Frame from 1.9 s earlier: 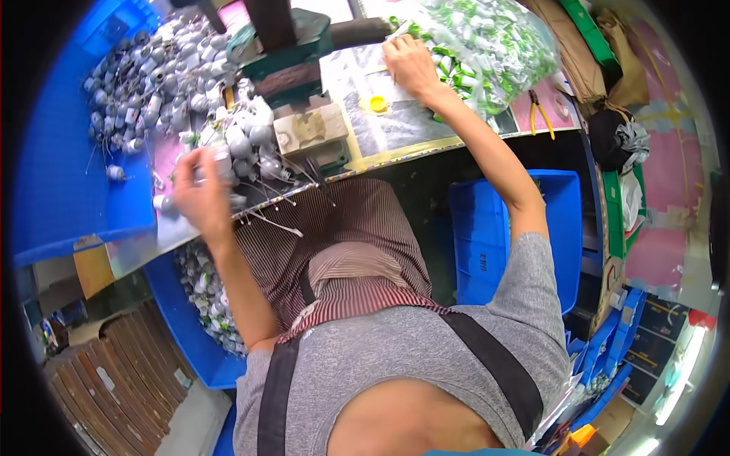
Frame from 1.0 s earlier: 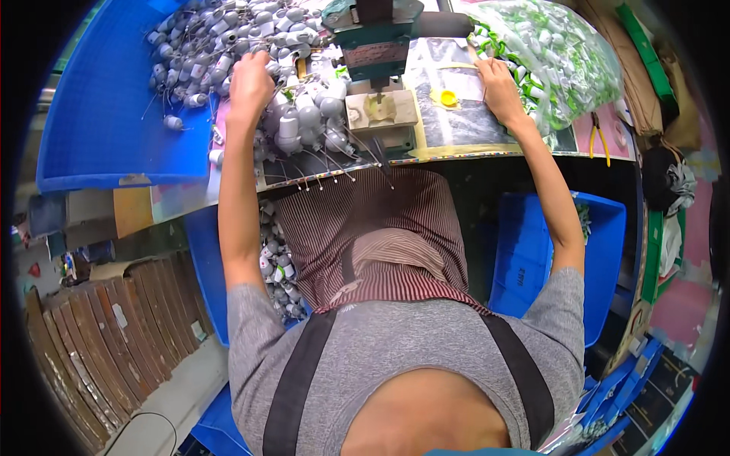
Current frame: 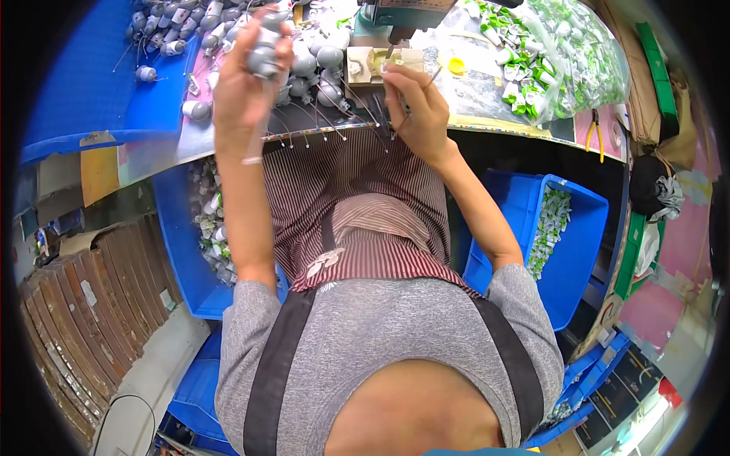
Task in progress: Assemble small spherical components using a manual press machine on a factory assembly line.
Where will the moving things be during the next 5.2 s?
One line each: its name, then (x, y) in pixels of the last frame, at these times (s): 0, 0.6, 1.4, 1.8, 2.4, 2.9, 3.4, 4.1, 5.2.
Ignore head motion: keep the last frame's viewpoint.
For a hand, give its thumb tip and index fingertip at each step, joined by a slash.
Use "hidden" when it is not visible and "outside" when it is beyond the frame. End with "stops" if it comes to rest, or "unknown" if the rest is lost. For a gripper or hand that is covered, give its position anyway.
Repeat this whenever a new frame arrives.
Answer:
thin wooden stick: (431, 79) (443, 63) (461, 42) (420, 34) (422, 36) hidden hidden (534, 65) hidden
metal press lever with red knob: hidden hidden hidden hidden hidden hidden (617, 27) (497, 121) hidden
grey ball component with wire: (265, 51) (324, 114) (369, 118) (365, 105) (359, 89) (354, 74) (352, 71) (354, 72) (236, 44)
green and white plastic piece: hidden (379, 62) (379, 62) (379, 62) (379, 62) (385, 60) (382, 62) (378, 62) (244, 44)
left hand: (244, 28)/(272, 13) (347, 81)/(347, 81) (388, 103)/(387, 96) (388, 106)/(386, 102) (388, 106)/(386, 101) (373, 67)/(368, 64) (369, 62)/(362, 58) (369, 64)/(363, 60) (250, 28)/(236, 27)
right hand: (388, 82)/(388, 73) (463, 47)/(452, 51) (436, 37)/(421, 54) (392, 44)/(396, 58) (396, 41)/(399, 51) outside outside (466, 58)/(469, 47) (497, 69)/(490, 53)

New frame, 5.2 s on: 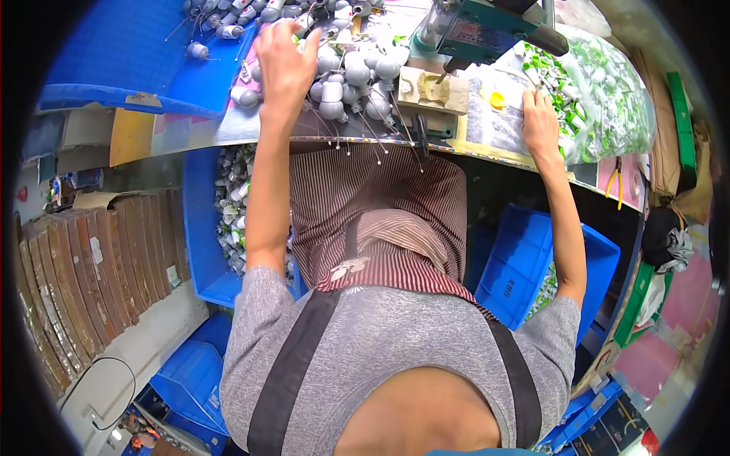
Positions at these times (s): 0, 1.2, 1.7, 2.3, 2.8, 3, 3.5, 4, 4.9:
thin wooden stick: hidden hidden hidden (478, 106) (456, 84) (468, 87) (494, 95) (516, 103) (527, 100)
grey ball component with wire: hidden (320, 33) (372, 109) (379, 119) (383, 123) (384, 129) (393, 134) stops
green and white plastic piece: hidden hidden hidden (428, 100) (428, 83) stops
left hand: (311, 29)/(297, 25) (300, 7)/outside (375, 86)/(380, 68) (383, 87)/(386, 81) (390, 91)/(390, 88) (394, 94)/(394, 93) (420, 110)/(417, 108) (417, 114)/(414, 113) (417, 115)/(415, 115)
right hand: (533, 108)/(528, 92) (531, 113)/(530, 95) (536, 103)/(537, 91) (431, 115)/(438, 108) (423, 101)/(427, 91) (459, 98)/(452, 90) (519, 101)/(491, 102) (523, 93)/(507, 95) (512, 86)/(506, 98)

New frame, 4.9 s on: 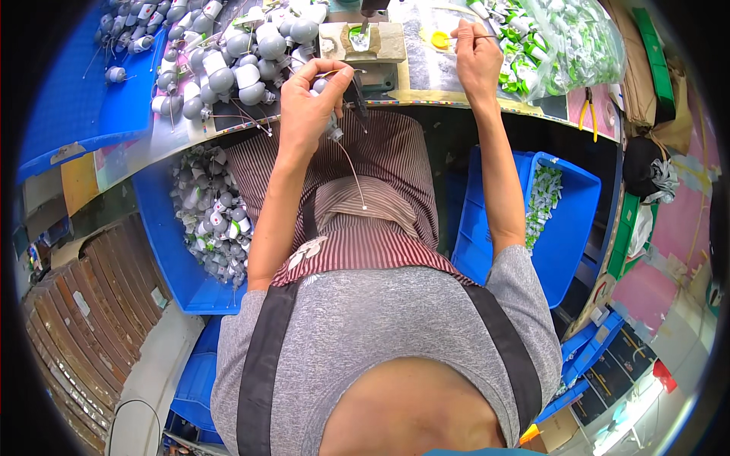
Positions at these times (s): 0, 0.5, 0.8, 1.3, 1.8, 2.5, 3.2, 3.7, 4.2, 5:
thin wooden stick: (479, 36) (430, 35) (426, 29) (422, 23) (401, 12) (412, 11) (492, 8) (599, 33) (547, 40) (546, 48)
metal press lever with red knob: hidden hidden hidden hidden hidden hidden hidden (546, 128) (495, 102) (491, 99)
grey ball component with wire: (326, 103) (348, 98) (356, 98) hidden hidden hidden (335, 49) stops
left hand: (350, 71)/(349, 72) (374, 85)/(368, 79) (375, 86)/(372, 77) (377, 87)/(373, 81) (376, 86)/(373, 81) (375, 86)/(372, 80) (355, 37)/(349, 32) (353, 39)/(347, 36) (355, 48)/(348, 36) (356, 39)/(347, 33)
right hand: (460, 24)/(455, 37) (433, 16)/(413, 37) (410, 13)/(395, 34) (396, 11)/(389, 32) (381, 12)/(380, 27) (389, 11)/(382, 29) unknown

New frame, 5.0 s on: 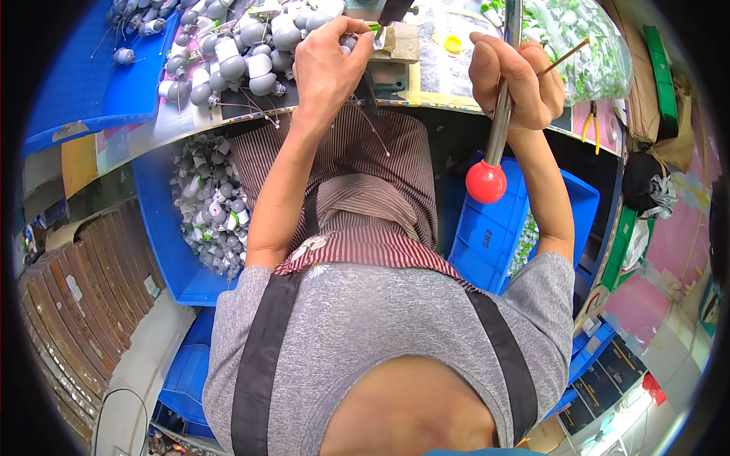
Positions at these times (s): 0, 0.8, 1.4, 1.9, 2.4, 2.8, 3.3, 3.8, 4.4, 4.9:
thin wooden stick: (560, 60) hidden hidden (309, 46) (337, 46) (310, 48) (313, 15) (313, 11) (305, 5) hidden
metal press lever with red knob: (503, 105) outside hidden hidden hidden hidden hidden hidden hidden hidden
grey ball component with wire: (348, 46) (347, 49) outside hidden hidden hidden hidden hidden hidden hidden
bunch of grey and white ball components: (249, 54) (253, 49) (256, 46) (249, 48) (280, 39) (249, 50) (259, 46) (251, 46) (243, 46) (226, 68)
left hand: (370, 37)/(361, 30) (372, 43)/(366, 35) outside outside outside (193, 56)/(162, 64) (212, 26)/(203, 16) (206, 65)/(191, 66) (183, 32)/(175, 39) (197, 70)/(180, 63)
right hand: (477, 40)/(481, 36) outside (276, 91)/(281, 41) (279, 80)/(281, 40) (290, 76)/(289, 37) (271, 77)/(279, 36) (252, 52)/(291, 7) (253, 48)/(293, 3) (245, 50)/(284, 5) (220, 69)/(248, 25)

